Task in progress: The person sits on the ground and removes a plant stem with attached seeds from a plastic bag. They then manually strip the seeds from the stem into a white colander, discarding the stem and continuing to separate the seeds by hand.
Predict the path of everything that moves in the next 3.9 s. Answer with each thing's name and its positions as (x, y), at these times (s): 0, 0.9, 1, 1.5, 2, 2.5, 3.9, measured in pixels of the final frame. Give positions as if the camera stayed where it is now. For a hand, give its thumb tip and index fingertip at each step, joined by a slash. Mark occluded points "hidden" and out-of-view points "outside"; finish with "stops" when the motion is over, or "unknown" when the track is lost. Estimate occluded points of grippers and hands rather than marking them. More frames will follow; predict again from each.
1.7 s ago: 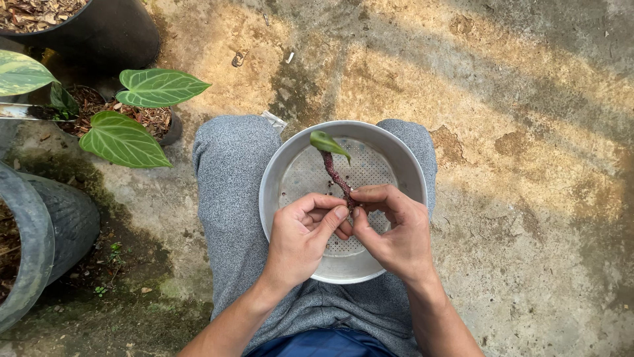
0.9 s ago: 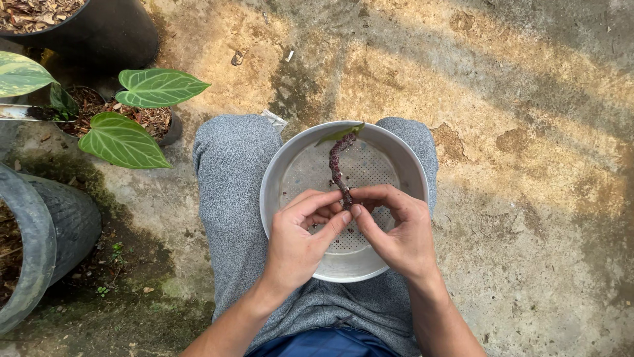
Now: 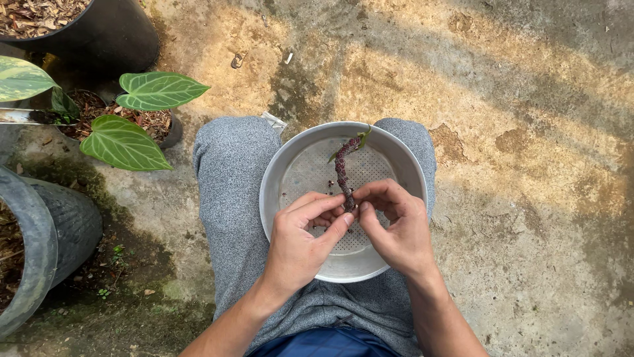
purple seed stalk: (342, 178) (348, 201) (344, 207) (344, 202) (343, 191) (350, 191) (340, 201)
narrow green leaf: (349, 145) (363, 189) (355, 189) (345, 182) (327, 181) (336, 193) (308, 197)
left hand: (348, 219)/(347, 196) (341, 213)/(345, 206) (338, 212)/(346, 205) (337, 208)/(347, 201) (338, 209)/(354, 204) (339, 208)/(353, 202) (345, 214)/(346, 205)
right hand: (362, 207)/(358, 195) (353, 207)/(357, 202) (356, 206)/(356, 200) (348, 221)/(351, 207) (377, 196)/(378, 173) (352, 214)/(359, 194) (356, 211)/(356, 197)

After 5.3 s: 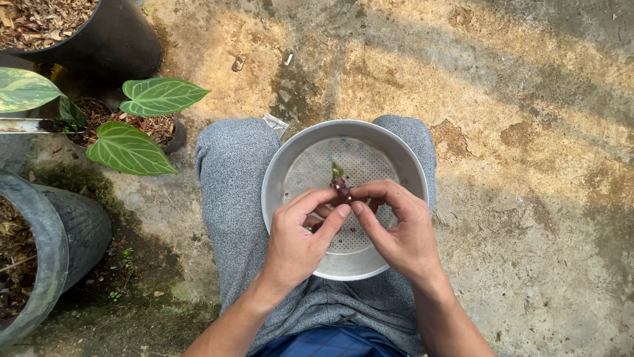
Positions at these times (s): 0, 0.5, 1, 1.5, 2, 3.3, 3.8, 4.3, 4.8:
purple seed stalk: (343, 193) (341, 209) (341, 212) (340, 211) (344, 212) (347, 212) (343, 203) (343, 203) (334, 230)
narrow green leaf: (336, 170) (348, 179) (348, 178) (348, 179) (342, 179) (349, 184) (363, 196) (324, 165) (324, 165)
left hand: (346, 210)/(344, 190) (350, 218)/(345, 202) (350, 222)/(350, 206) (347, 221)/(344, 205) (349, 220)/(345, 205) (352, 220)/(348, 210) (335, 209)/(350, 208) (329, 201)/(346, 200) (330, 200)/(345, 196)
right hand: (354, 206)/(355, 192) (362, 198)/(361, 187) (358, 203)/(358, 190) (362, 213)/(360, 195) (358, 216)/(360, 192) (363, 211)/(367, 195) (376, 205)/(368, 197) (361, 206)/(359, 184) (360, 202)/(361, 188)

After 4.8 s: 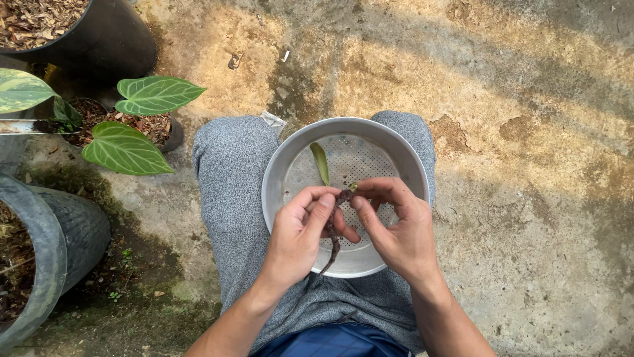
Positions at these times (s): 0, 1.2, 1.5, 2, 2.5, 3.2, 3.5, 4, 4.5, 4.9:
purple seed stalk: (333, 228) (337, 244) (338, 244) (339, 243) (340, 240) (335, 239) (334, 239) (336, 239) (318, 233) (320, 225)
left hand: (329, 198)/(344, 194) (341, 206)/(350, 211) (342, 207)/(355, 213) (340, 205)/(343, 207) (337, 200)/(345, 208) (334, 197)/(338, 208) (338, 201)/(338, 209) (334, 198)/(341, 207) (328, 193)/(342, 197) (320, 187)/(336, 195)
right hand: (359, 200)/(359, 185) (357, 209)/(356, 189) (362, 204)/(358, 188) (353, 211)/(360, 189) (364, 203)/(360, 187) (350, 213)/(352, 194) (352, 209)/(354, 194) (353, 208)/(355, 193) (370, 200)/(368, 188) (329, 244)/(333, 231)

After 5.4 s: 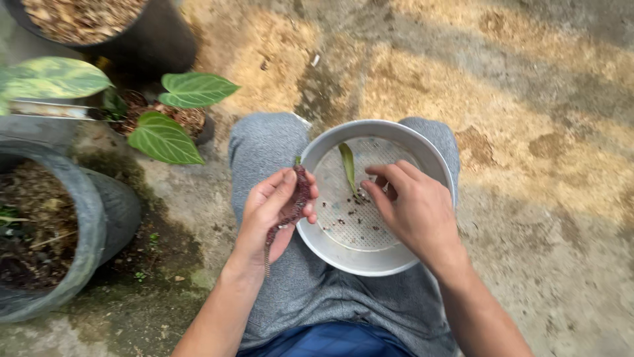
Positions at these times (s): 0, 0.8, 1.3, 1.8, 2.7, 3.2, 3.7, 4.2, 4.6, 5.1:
round white colander: (374, 197) (374, 197) (374, 197) (374, 197) (374, 197) (374, 197) (341, 200) (361, 192) (422, 104) (315, 214)
purple seed stalk: (292, 210) (273, 213) (289, 218) (308, 194) (315, 192) (307, 203) (253, 196) (169, 158) (96, 125) (96, 125)
narrow green leaf: (348, 166) (355, 186) (330, 191) (312, 194) (305, 183) (304, 180) (204, 150) (116, 125) (53, 106) hidden
left hand: (288, 174)/(310, 180) (267, 181)/(293, 186) (288, 191)/(303, 177) (309, 208)/(284, 169) (300, 216)/(288, 166) (268, 197)/(289, 169) (225, 217)/(232, 202) (17, 243)/outside (391, 158)/(397, 143) (207, 200)/(198, 189)
right hand: (367, 187)/(371, 173) (350, 163)/(359, 156) (350, 186)/(354, 174) (353, 194)/(340, 175) (337, 196)/(337, 178) (335, 196)/(334, 178) (323, 217)/(315, 190) (270, 189)/(256, 165) (283, 177)/(271, 149) (360, 183)/(365, 154)

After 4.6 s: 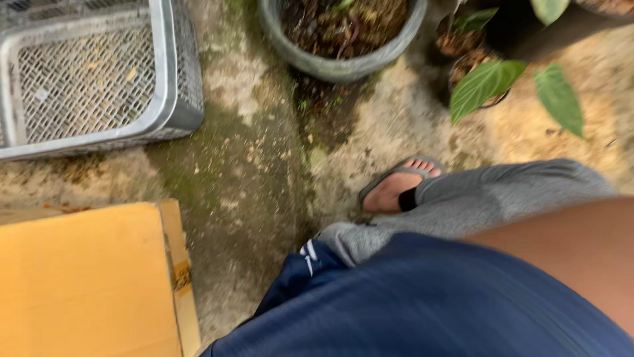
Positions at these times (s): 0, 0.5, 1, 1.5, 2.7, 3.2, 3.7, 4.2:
round white colander: (633, 248) (406, 239) (453, 249) (459, 234) (463, 232) (462, 232) (462, 231) (478, 233)
left hand: (597, 268)/(612, 261) (417, 166)/(411, 151) (427, 187)/(435, 166) (437, 171)/(449, 153) (436, 173)/(447, 158) (434, 176)/(444, 159) (432, 176)/(442, 159) (444, 186)/(455, 159)
right hand: (428, 193)/(438, 165) (482, 251)/(497, 233) (548, 252)/(554, 237) (507, 230)/(503, 217) (477, 222)/(476, 217) (491, 227)/(488, 221) (517, 238)/(508, 234) (511, 233)/(503, 223)

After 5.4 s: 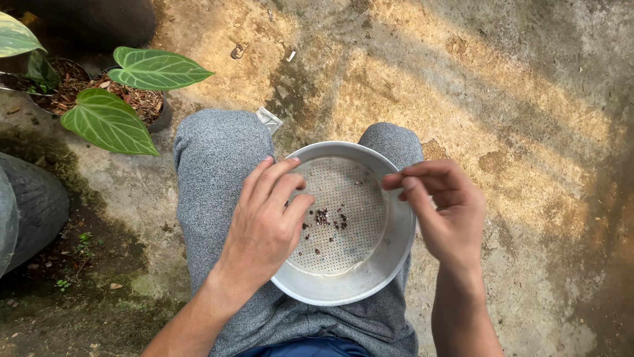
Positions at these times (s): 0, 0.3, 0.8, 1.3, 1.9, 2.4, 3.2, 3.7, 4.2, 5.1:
left hand: (302, 209)/(310, 199) (299, 207)/(314, 190) (301, 200)/(313, 186) (305, 209)/(316, 192) (306, 209)/(316, 197) (305, 205)/(305, 191) (321, 209)/(326, 195) (330, 202)/(338, 191) (328, 203)/(338, 191) (320, 202)/(324, 195)
right hand: (410, 179)/(407, 172) (442, 160)/(444, 156) (467, 166)/(469, 157) (476, 170)/(482, 154) (365, 198)/(356, 172) (362, 194)/(353, 179) (355, 191)/(354, 182) (342, 202)/(341, 194) (349, 202)/(349, 195) (473, 175)/(473, 175)

